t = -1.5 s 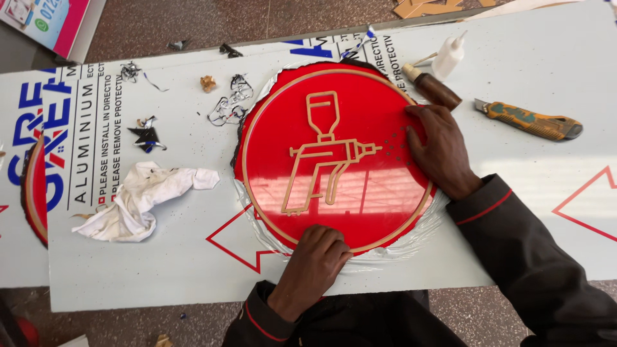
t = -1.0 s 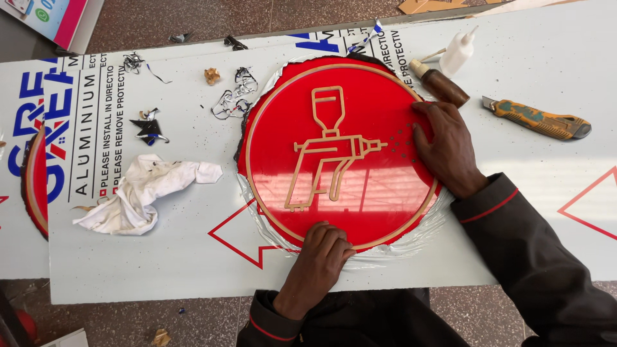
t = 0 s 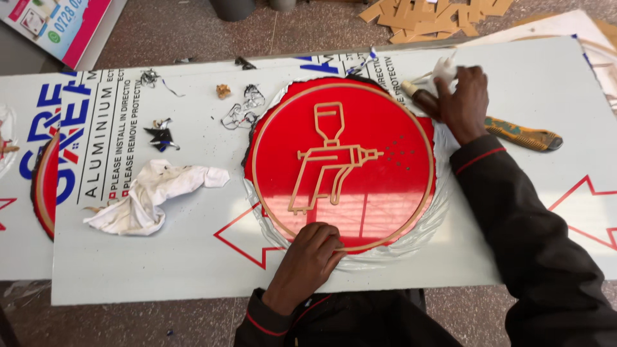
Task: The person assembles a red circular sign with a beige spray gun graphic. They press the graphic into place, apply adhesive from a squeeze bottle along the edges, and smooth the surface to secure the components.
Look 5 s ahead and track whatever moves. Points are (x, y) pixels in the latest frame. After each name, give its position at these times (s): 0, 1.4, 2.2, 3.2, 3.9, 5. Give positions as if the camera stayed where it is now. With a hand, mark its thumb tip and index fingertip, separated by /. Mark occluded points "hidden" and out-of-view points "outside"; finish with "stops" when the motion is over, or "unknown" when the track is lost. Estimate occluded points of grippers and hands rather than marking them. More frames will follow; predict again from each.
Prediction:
white translucent glue squeeze bottle: (443, 75) (376, 276) (379, 269) (384, 269) (392, 268) (403, 265)
right hand: (439, 80)/(453, 79) (371, 279)/(384, 263) (373, 270)/(389, 258) (378, 269)/(395, 260) (388, 267)/(405, 262) (401, 262)/(418, 261)

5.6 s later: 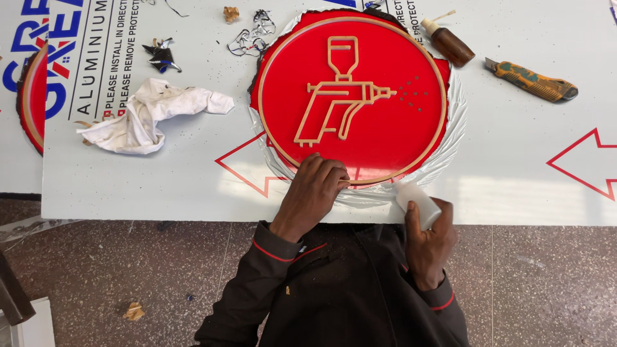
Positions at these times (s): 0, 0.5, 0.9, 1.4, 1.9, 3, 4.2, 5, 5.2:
white translucent glue squeeze bottle: (416, 203) (394, 208) (383, 208) (379, 208) (365, 204) (339, 195) (316, 186) (305, 181) (301, 178)
left hand: (348, 183)/(345, 177) (348, 184)/(344, 177) (348, 183)/(344, 176) (330, 186)/(327, 176) (320, 180)/(320, 172) (295, 168)/(301, 159) (285, 159)/(289, 154) (277, 159)/(284, 143) (277, 157)/(281, 136)
right hand: (412, 203)/(429, 203) (388, 208)/(405, 203) (379, 210)/(395, 203) (374, 210)/(390, 201) (360, 206)/(375, 195) (328, 198)/(346, 184) (307, 191)/(324, 182) (297, 184)/(311, 172) (293, 182)/(306, 170)

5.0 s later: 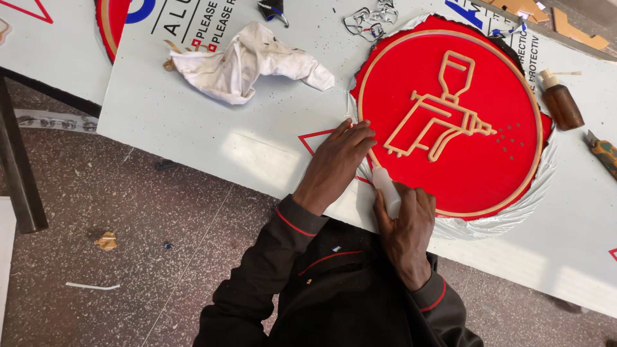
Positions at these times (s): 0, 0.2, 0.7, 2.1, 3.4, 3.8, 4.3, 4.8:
white translucent glue squeeze bottle: (387, 191) (382, 186) (380, 179) (474, 196) (492, 156) (494, 156) (467, 134) (434, 126)
left hand: (359, 156)/(374, 144) (361, 156)/(377, 136) (359, 153)/(359, 137) (362, 164)/(367, 168) (379, 160)/(359, 167) (379, 152)/(362, 165) (372, 129)/(371, 122) (368, 122)/(369, 123)
right hand: (377, 191)/(395, 184) (373, 188)/(391, 180) (370, 181)/(388, 176) (483, 198)/(479, 201) (500, 157)/(485, 153) (502, 157)/(485, 154) (473, 141)/(466, 132) (442, 134)/(434, 121)

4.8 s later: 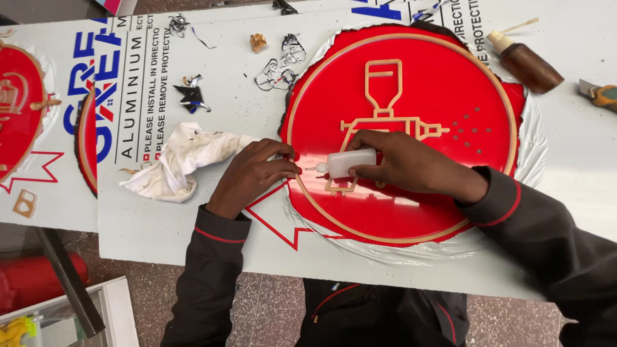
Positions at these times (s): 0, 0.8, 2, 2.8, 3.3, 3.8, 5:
white translucent glue squeeze bottle: (349, 163) (332, 165) (325, 160) (325, 166) (320, 156) (321, 154) (314, 132)
right hand: (357, 170)/(350, 156) (334, 170)/(323, 155) (322, 163)/(319, 161) (327, 168)/(323, 168) (320, 156)/(313, 153) (319, 154)/(311, 143) (311, 134)/(310, 124)

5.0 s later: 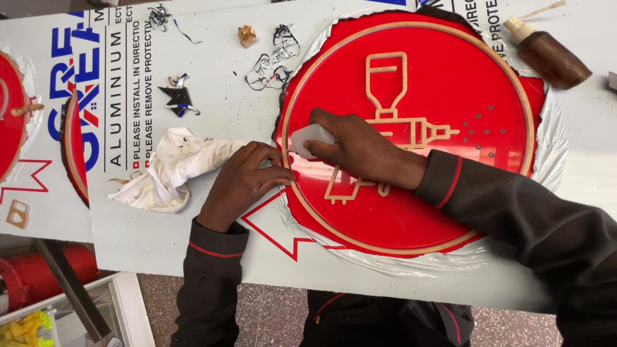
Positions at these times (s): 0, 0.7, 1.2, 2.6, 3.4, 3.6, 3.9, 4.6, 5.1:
white translucent glue squeeze bottle: (311, 141) (311, 130) (311, 126) (446, 51) (438, 52) stops
brown spray bottle with cream nozzle: (551, 58) (551, 58) (551, 58) (551, 58) (373, 232) (343, 224) (335, 202) (334, 191) (333, 183)
left hand: (289, 181)/(294, 179) (290, 183)/(290, 177) (289, 185)/(289, 180) (288, 174)/(282, 139) (278, 166)/(279, 150) (280, 167)/(280, 150) (274, 161)/(271, 146) (259, 146)/(259, 137) (273, 168)/(275, 168)
right hand: (308, 145)/(307, 132) (305, 136)/(309, 122) (305, 133)/(313, 120) (443, 75)/(467, 29) (310, 233)/(326, 224) (293, 230)/(320, 236) (296, 207)/(324, 219) (269, 150)/(306, 166) (285, 178)/(320, 188)

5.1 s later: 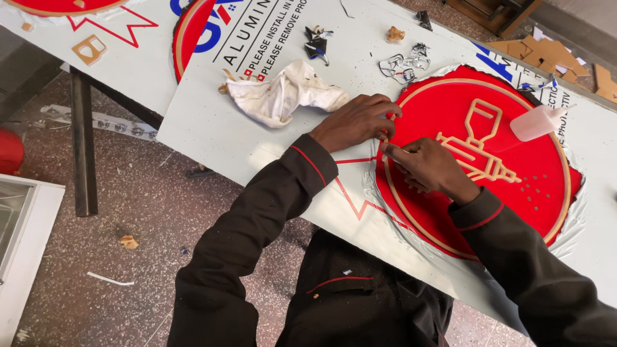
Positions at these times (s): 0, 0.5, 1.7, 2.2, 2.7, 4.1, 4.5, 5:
brown spray bottle with cream nozzle: (416, 175) (428, 202) (500, 249) (529, 212) stops
left hand: (387, 136)/(389, 137) (389, 138)/(390, 137) (390, 139)/(392, 137) (406, 179)/(403, 115) (405, 187)/(407, 116) (405, 198)/(401, 125) (408, 195)/(403, 126) (404, 199)/(408, 121)
right hand: (388, 150)/(410, 172) (389, 190)/(415, 211) (470, 252)/(478, 250) (501, 242)/(503, 237) (438, 240)/(438, 240) (427, 233)/(437, 233) stops

